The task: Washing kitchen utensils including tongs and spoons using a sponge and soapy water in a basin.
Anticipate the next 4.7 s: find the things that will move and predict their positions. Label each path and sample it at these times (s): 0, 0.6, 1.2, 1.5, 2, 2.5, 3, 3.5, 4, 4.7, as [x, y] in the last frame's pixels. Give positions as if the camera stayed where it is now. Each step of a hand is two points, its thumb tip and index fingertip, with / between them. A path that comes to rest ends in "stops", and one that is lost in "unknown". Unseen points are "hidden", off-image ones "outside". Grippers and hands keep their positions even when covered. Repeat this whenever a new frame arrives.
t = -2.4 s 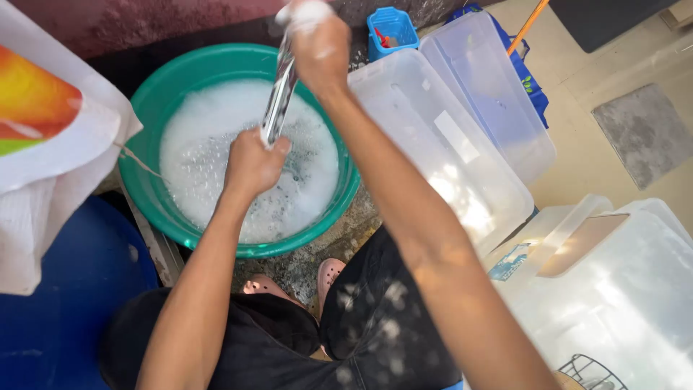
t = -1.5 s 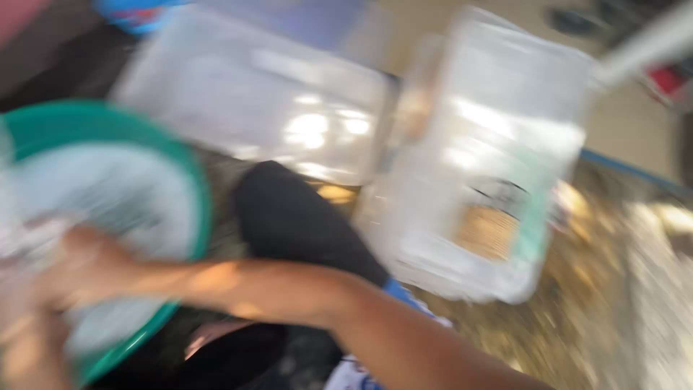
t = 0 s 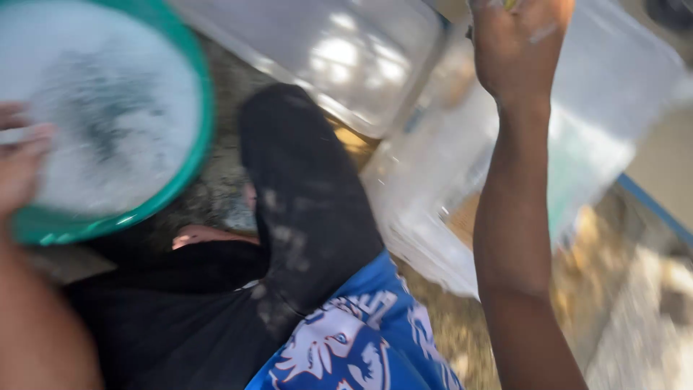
yellow sponge: [509, 4] [50, 32] [30, 0] outside outside outside outside [95, 39] [88, 87] [46, 74]
metal tongs: hidden hidden hidden hidden hidden [124, 121] outside outside outside outside
right hand: [478, 11]/[479, 20] [36, 41]/[36, 26] [12, 15]/[24, 10] [51, 7]/[62, 6] outside outside [63, 19]/[76, 17] [86, 63]/[100, 58] [56, 112]/[70, 99] [1, 80]/outside

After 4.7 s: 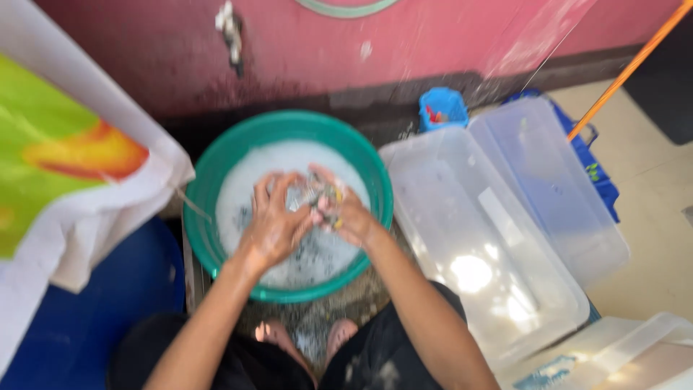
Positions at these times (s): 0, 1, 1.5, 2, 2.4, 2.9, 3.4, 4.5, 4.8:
yellow sponge: [335, 203] [329, 196] [344, 188] [318, 191] [365, 97] [359, 141] [321, 186] [357, 194] [341, 204]
metal tongs: [306, 197] [314, 210] [330, 196] [315, 199] [320, 188] [317, 188] [311, 185] [301, 205] [299, 206]
left hand: [314, 218]/[306, 215] [330, 226]/[331, 213] [324, 199]/[327, 224] [326, 199]/[326, 210] [332, 196]/[311, 213] [327, 210]/[317, 213] [313, 216]/[321, 216] [283, 193]/[301, 235] [276, 192]/[290, 238]
right hand: [321, 199]/[311, 166] [295, 200]/[323, 161] [322, 182]/[328, 183] [289, 191]/[304, 170] [333, 91]/[348, 121] [372, 118]/[353, 115] [326, 166]/[335, 152] [363, 177]/[367, 164] [354, 178]/[359, 167]

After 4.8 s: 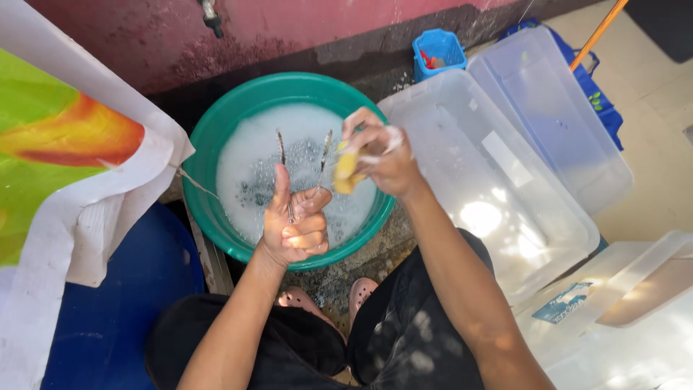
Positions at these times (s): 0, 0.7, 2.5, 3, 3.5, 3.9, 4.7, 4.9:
yellow sponge: [346, 168] [338, 166] [626, 281] outside [575, 221] [497, 194] [364, 148] [376, 146]
metal tongs: [303, 175] [314, 152] hidden outside hidden hidden hidden hidden
left hand: [277, 164]/[300, 211] [310, 165]/[318, 194] unknown
right hand: [357, 139]/[361, 125] [341, 153]/[347, 143] [601, 273]/[612, 261] outside [585, 223]/[589, 207] [312, 209]/[309, 175] [354, 152]/[361, 147] [371, 140]/[373, 138]

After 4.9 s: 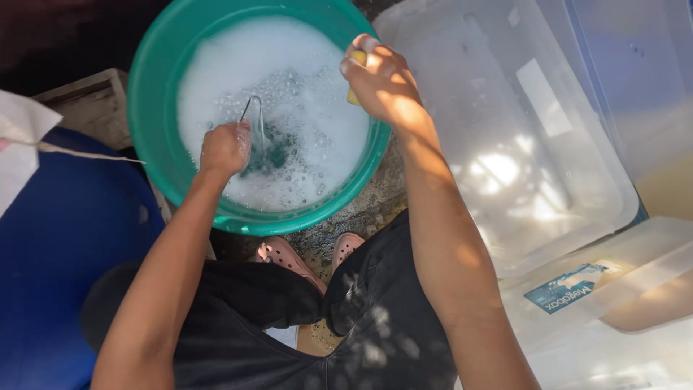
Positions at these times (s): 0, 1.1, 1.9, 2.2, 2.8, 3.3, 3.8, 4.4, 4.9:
yellow sponge: [356, 71] [262, 155] [334, 72] [304, 67] [310, 66] [304, 97] [308, 94] [329, 56] [341, 73]
metal tongs: [253, 125] [204, 92] [257, 88] [298, 115] [307, 105] [313, 134] [299, 119] [290, 117] [223, 103]
left hand: [242, 124]/[236, 136] [236, 82]/[250, 89] [251, 97]/[263, 130] [286, 119]/[293, 144] [284, 128]/[303, 144] [284, 132]/[300, 161] [284, 127]/[289, 157] [271, 131]/[279, 157] [242, 112]/[221, 139]
right hand: [348, 64]/[353, 60] [241, 147]/[233, 122] [329, 61]/[333, 34] [293, 53]/[308, 44] [295, 62]/[309, 35] [290, 94]/[296, 71] [310, 82]/[306, 71] [317, 43]/[341, 23] [345, 45]/[348, 41]

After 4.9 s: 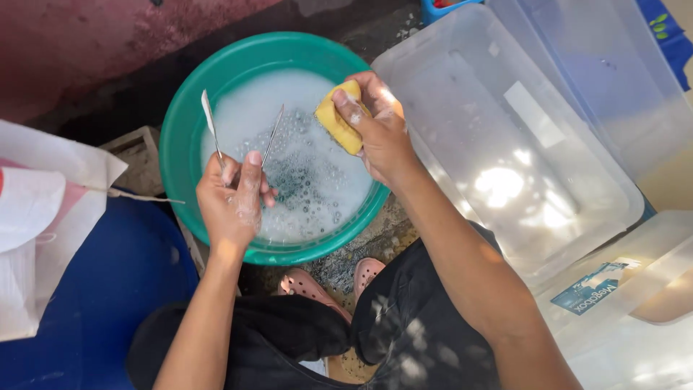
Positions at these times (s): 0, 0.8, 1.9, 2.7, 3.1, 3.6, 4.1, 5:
yellow sponge: [340, 116] [317, 129] [289, 147] [296, 161] [297, 188] [279, 183] [279, 171] [282, 175]
metal tongs: [240, 152] [281, 150] [283, 149] [276, 134] [259, 177] [230, 209] [210, 200] [216, 217]
left hand: [257, 158]/[240, 183] [269, 173]/[264, 177] [271, 182]/[267, 176] [294, 185]/[269, 160] [251, 175]/[249, 131] [201, 161]/[192, 172] [156, 155]/[157, 175] [156, 159]/[161, 183]
right hand: [342, 94]/[344, 90] [326, 118]/[327, 102] [304, 145]/[295, 121] [285, 151]/[293, 140] [286, 180]/[269, 162] [278, 185]/[273, 174] [269, 178]/[274, 171] [270, 188]/[279, 179]

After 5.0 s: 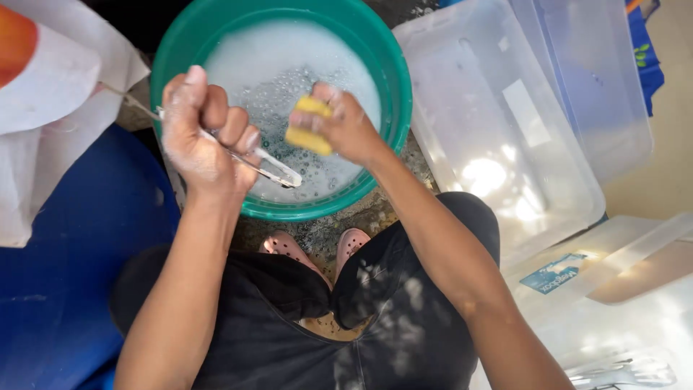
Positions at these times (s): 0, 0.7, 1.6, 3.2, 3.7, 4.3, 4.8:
yellow sponge: [310, 125] [309, 144] [318, 154] [640, 203] [392, 63] [381, 57] [412, 51]
metal tongs: [247, 154] [231, 119] [270, 100] hidden hidden hidden hidden
left hand: [195, 77]/[192, 106] [220, 74]/[194, 80] [308, 102]/[295, 122] [295, 114]/[282, 93] [252, 86]/[236, 67] [342, 123]/[323, 122] [304, 126]/[297, 136]
right hand: [295, 137]/[306, 129] [294, 143]/[293, 118] [312, 166]/[308, 142] [618, 196]/[633, 193] [376, 68]/[391, 68] [363, 56]/[376, 59] [393, 50]/[401, 60]

